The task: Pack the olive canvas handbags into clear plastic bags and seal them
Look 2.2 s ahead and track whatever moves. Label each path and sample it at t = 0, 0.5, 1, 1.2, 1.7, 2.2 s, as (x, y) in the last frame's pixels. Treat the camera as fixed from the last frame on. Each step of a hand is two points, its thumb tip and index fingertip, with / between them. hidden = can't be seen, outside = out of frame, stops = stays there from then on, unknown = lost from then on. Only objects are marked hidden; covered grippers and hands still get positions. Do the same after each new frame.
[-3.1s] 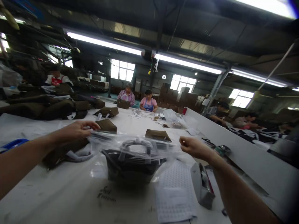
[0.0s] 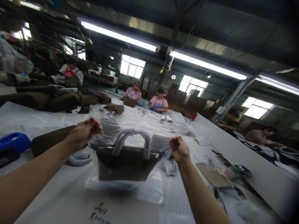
olive canvas handbag: (127, 163) (128, 179) (125, 172) stops
clear plastic bag: (128, 152) (129, 193) (135, 180) stops
left hand: (99, 121)/(97, 125) (105, 194)/(97, 211) (149, 191)/(149, 195) (178, 203)/(175, 204) (173, 207)/(167, 205) (181, 201)/(174, 205)
right hand: (178, 137)/(178, 139) (161, 198)/(159, 213) outside outside outside (176, 213)/(177, 206)

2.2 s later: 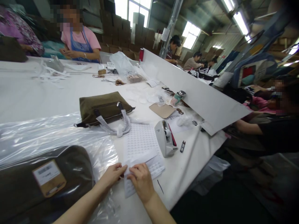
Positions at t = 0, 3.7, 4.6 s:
olive canvas handbag: (40, 184) hidden (4, 183)
clear plastic bag: (47, 187) hidden outside
right hand: (129, 175)/(128, 170) (30, 169)/(56, 152) (92, 175)/(103, 172)

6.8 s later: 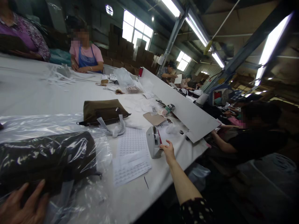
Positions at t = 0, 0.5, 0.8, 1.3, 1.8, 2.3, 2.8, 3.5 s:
clear plastic bag: (54, 177) (54, 177) (54, 177) (54, 177) (54, 177) (39, 188) outside (15, 217)
right hand: (162, 146)/(165, 143) (147, 157)/(150, 161) (20, 203)/(37, 192) (25, 183)/(20, 156) (104, 191)/(85, 205) (72, 198)/(76, 201) outside outside/(3, 213)

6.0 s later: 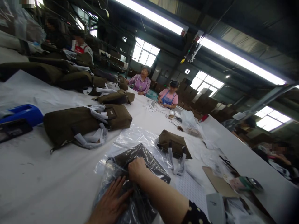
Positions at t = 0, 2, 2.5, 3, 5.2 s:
olive canvas handbag: (138, 174) (152, 155) hidden hidden hidden
clear plastic bag: (133, 184) (149, 154) hidden hidden hidden
olive canvas handbag: (117, 117) (117, 117) (117, 117) (117, 117) (130, 121)
left hand: (126, 203)/(133, 188) (137, 153)/(135, 149) unknown
right hand: (129, 176)/(131, 170) (149, 180)/(140, 175) unknown

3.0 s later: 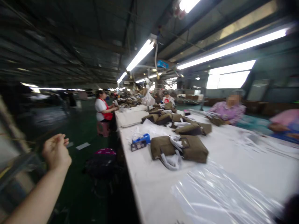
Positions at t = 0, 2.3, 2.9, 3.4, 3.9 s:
olive canvas handbag: (192, 148) (198, 146) (206, 214) outside outside
left hand: (63, 136)/(61, 134) (213, 119)/(216, 118) (243, 196)/(236, 190) outside (186, 208)/(184, 209)
right hand: (180, 195)/(180, 189) outside (215, 197)/(214, 194) unknown

